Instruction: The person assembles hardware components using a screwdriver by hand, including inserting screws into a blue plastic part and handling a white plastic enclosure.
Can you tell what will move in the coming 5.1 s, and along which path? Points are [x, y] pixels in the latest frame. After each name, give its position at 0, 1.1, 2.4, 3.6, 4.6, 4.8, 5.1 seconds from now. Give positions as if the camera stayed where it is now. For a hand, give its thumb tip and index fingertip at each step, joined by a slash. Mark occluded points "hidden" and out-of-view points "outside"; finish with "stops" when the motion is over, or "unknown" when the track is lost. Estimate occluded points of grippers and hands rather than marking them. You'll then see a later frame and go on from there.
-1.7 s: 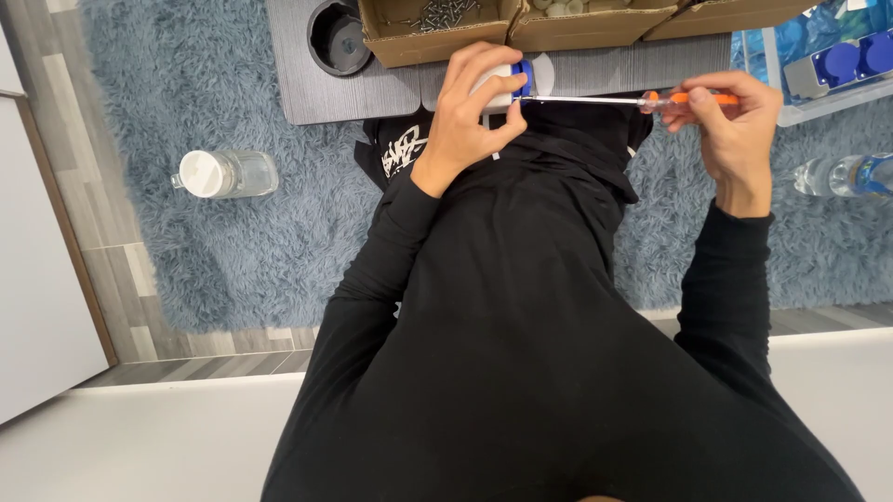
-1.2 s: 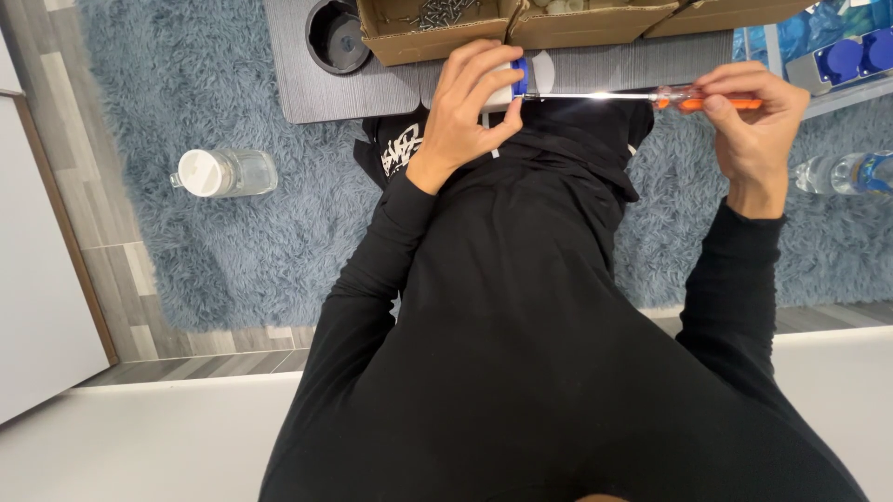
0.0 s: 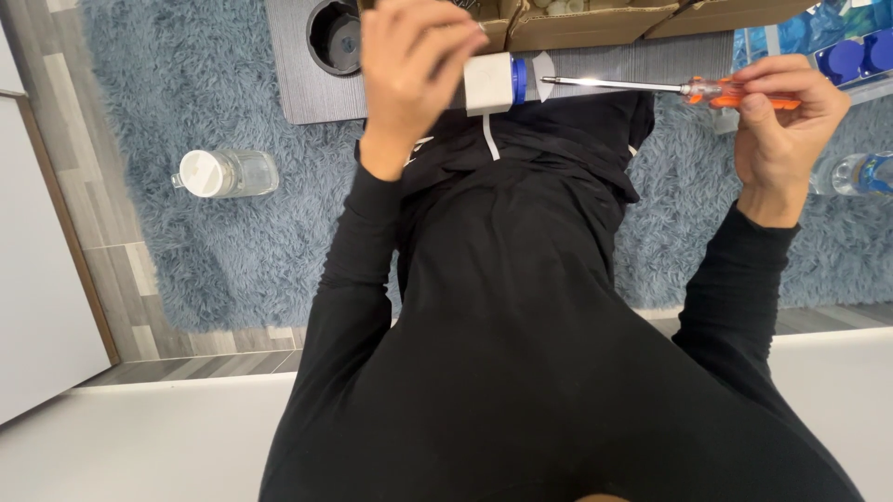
orange-handled screwdriver: [679, 89] [662, 95] [641, 106] stops
left hand: [482, 29]/[472, 30] [506, 108]/[510, 83] [517, 103]/[524, 80] stops
right hand: [746, 92]/[750, 85] [733, 86]/[738, 80] [702, 85]/[682, 105] [671, 116]/[688, 93] [685, 89]/[677, 87] [683, 103]/[687, 90] [692, 79]/[674, 90]

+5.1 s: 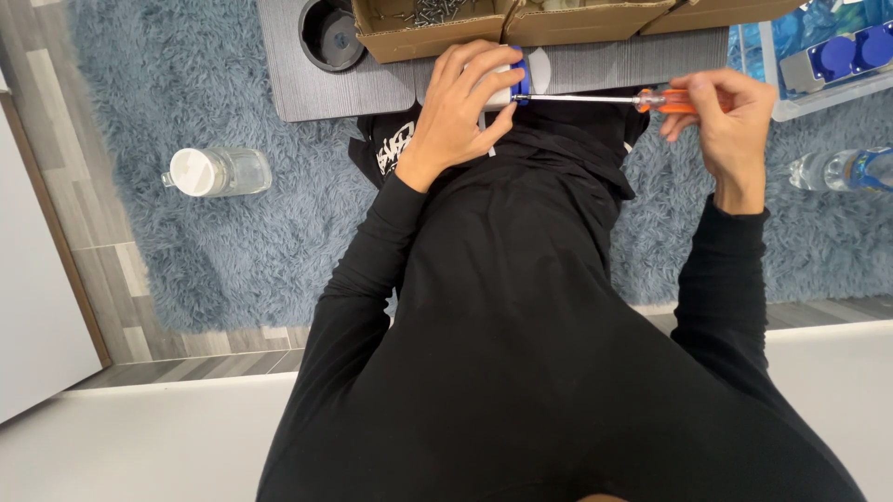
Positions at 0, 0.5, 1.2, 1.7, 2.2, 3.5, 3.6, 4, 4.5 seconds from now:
orange-handled screwdriver: [635, 99] [635, 98] [637, 98] [638, 93] [644, 96] [651, 89] [643, 92] [635, 96] [665, 108]
left hand: [512, 99]/[519, 77] [516, 99]/[519, 77] [511, 99]/[519, 77] [511, 97]/[517, 80] [511, 94]/[517, 78] [529, 103]/[522, 61] [538, 113]/[532, 61] [544, 109]/[548, 78] [524, 146]/[524, 120]
right hand: [688, 75]/[670, 86] [695, 67]/[673, 79] [680, 80]/[674, 81] [676, 98]/[685, 85] [680, 104]/[692, 99] [689, 100]/[703, 97] [680, 102]/[694, 99] [674, 107]/[688, 106] [721, 114]/[734, 105]

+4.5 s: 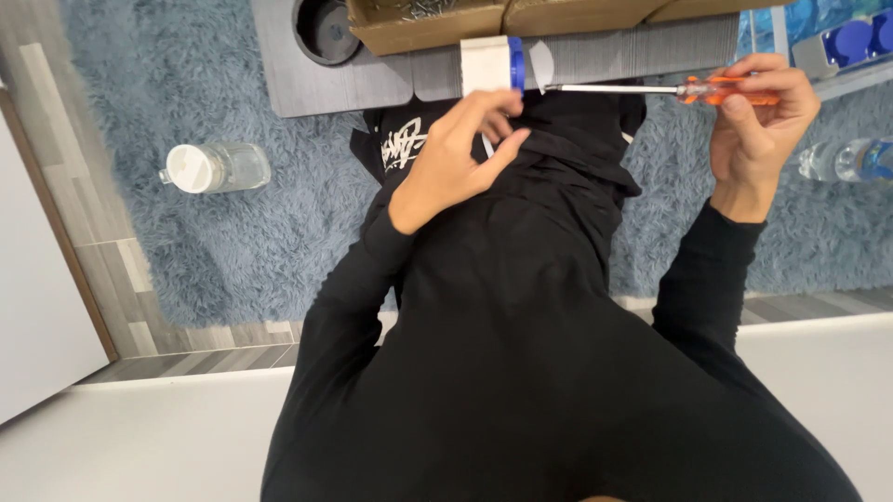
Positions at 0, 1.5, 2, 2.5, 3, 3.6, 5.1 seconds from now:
orange-handled screwdriver: [673, 91] [685, 75] [670, 67] [657, 63] [651, 57] [658, 43] [658, 43]
blue and black plastic socket: [516, 66] [516, 66] [516, 66] [516, 66] [516, 66] [517, 76] [512, 157]
white plastic enclosure: [486, 66] [486, 66] [486, 66] [486, 66] [486, 66] [490, 74] [473, 53]
left hand: [522, 133]/[522, 105] [497, 86]/[496, 80] [489, 118]/[486, 117] [420, 61]/[438, 68] [448, 24]/[440, 22] [511, 102]/[503, 75] [527, 180]/[521, 119]
right hand: [732, 96]/[745, 87] [729, 85]/[746, 81] [710, 70]/[725, 62] [684, 72]/[700, 68] [683, 60]/[691, 59] [510, 103]/[517, 64] [535, 149]/[527, 136]

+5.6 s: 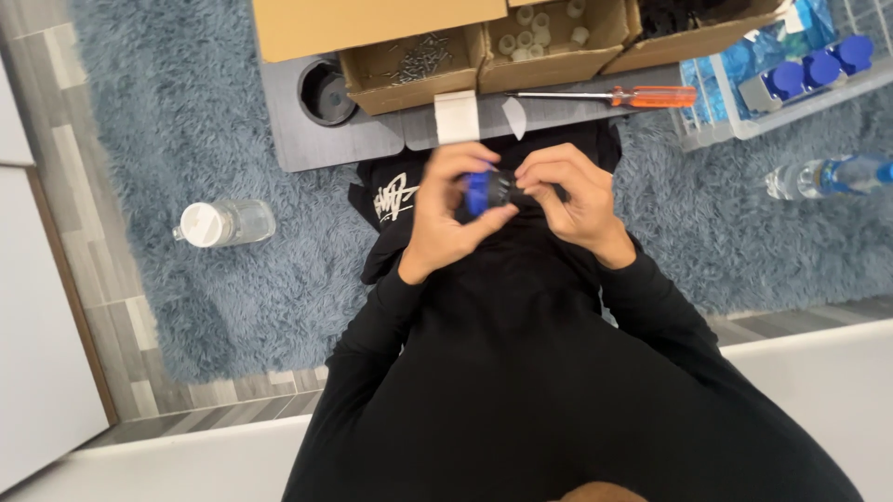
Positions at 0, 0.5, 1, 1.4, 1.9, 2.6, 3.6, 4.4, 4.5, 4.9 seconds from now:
orange-handled screwdriver: [610, 96] [610, 96] [610, 96] [601, 89] [589, 115] [524, 159] [538, 163] [540, 155] stops
blue and black plastic socket: [487, 192] [405, 151] [412, 155] [428, 140] [399, 156] [425, 160] [442, 158] [437, 146] [439, 141] [453, 151]
left hand: [513, 207]/[485, 169] [430, 183]/[392, 135] [375, 150]/[395, 146] [432, 176]/[401, 147] [461, 166]/[408, 136] [472, 148]/[443, 130] [474, 148]/[467, 139] [469, 136]/[458, 120] [470, 140]/[462, 116] [475, 148]/[474, 128]
right hand: [526, 180]/[525, 183] [717, 37]/[708, 34] [619, 83]/[624, 78] [598, 93]/[579, 82] [603, 116]/[590, 95] [533, 151]/[514, 154] [530, 162]/[523, 164] [535, 145]/[517, 147] [541, 137]/[515, 144] [535, 155]/[523, 156]

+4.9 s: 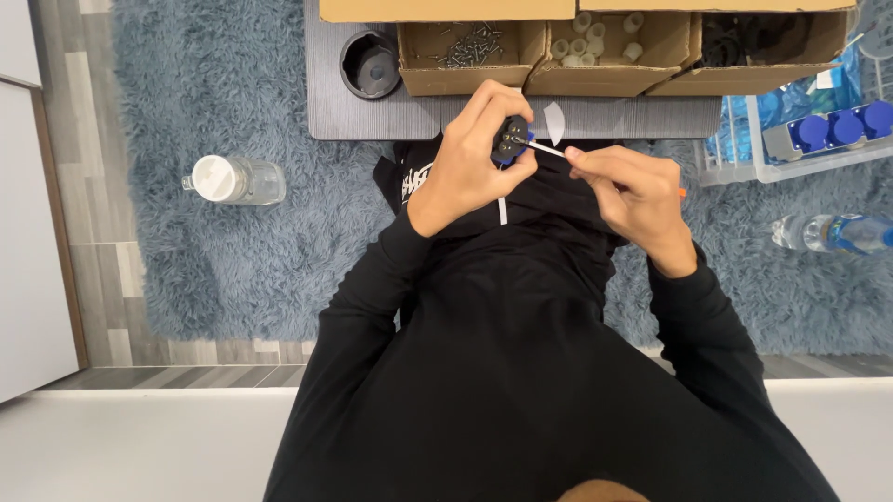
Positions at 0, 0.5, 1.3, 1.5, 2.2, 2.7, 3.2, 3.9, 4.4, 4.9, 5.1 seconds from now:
orange-handled screwdriver: [597, 165] [605, 158] [606, 159] [607, 161] [602, 160] [608, 147] [578, 187] [605, 188] [650, 124] [581, 177] [583, 179]
blue and black plastic socket: [511, 141] [508, 126] [507, 120] [508, 120] [510, 120] [497, 108] [536, 141] [546, 152] [549, 143] [540, 131] [536, 118]
left hand: [522, 143]/[528, 122] [522, 127]/[524, 107] [530, 125]/[526, 97] [531, 125]/[526, 97] [525, 127]/[525, 100] [529, 141]/[518, 78] [532, 125]/[553, 115] [528, 113]/[557, 117] [535, 118]/[564, 117] [522, 119]/[551, 78] [535, 129]/[541, 81]
right hand: [579, 161]/[568, 159] [588, 145]/[571, 145] [585, 146]/[571, 145] [588, 148]/[572, 150] [578, 150]/[570, 149] [591, 139]/[588, 136] [511, 165]/[558, 108] [540, 193]/[561, 120] [599, 119]/[584, 106] [516, 162]/[560, 94] [520, 178]/[563, 88]

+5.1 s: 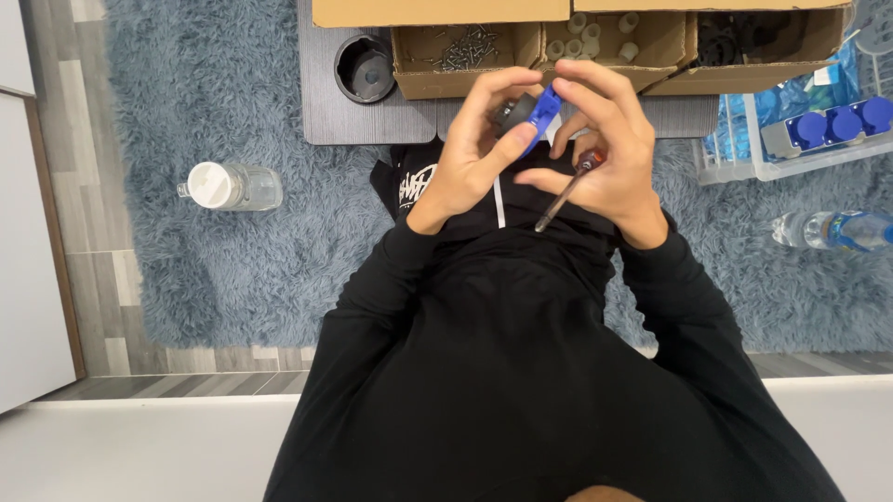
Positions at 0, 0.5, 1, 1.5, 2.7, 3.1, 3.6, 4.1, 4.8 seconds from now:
orange-handled screwdriver: [579, 176] [619, 161] [629, 156] [619, 172] [614, 152] [621, 147] [615, 148] [610, 148] [526, 206]
blue and black plastic socket: [532, 116] [535, 118] [542, 120] [540, 115] [535, 117] [527, 110] [533, 115] [530, 115] [484, 30]
left hand: [530, 127]/[536, 79] [557, 171]/[536, 78] [544, 150]/[542, 107] [531, 132]/[535, 82] [543, 163]/[537, 80] [528, 135]/[537, 103] [536, 142]/[539, 84] [531, 139]/[541, 87] [496, 61]/[483, 29]
right hand: [517, 176]/[557, 86] [563, 122]/[567, 89] [573, 122]/[573, 89] [561, 130]/[567, 125] [557, 129]/[567, 95] [571, 129]/[568, 76] [563, 118]/[563, 110] [557, 123]/[560, 91] [507, 219]/[507, 199]

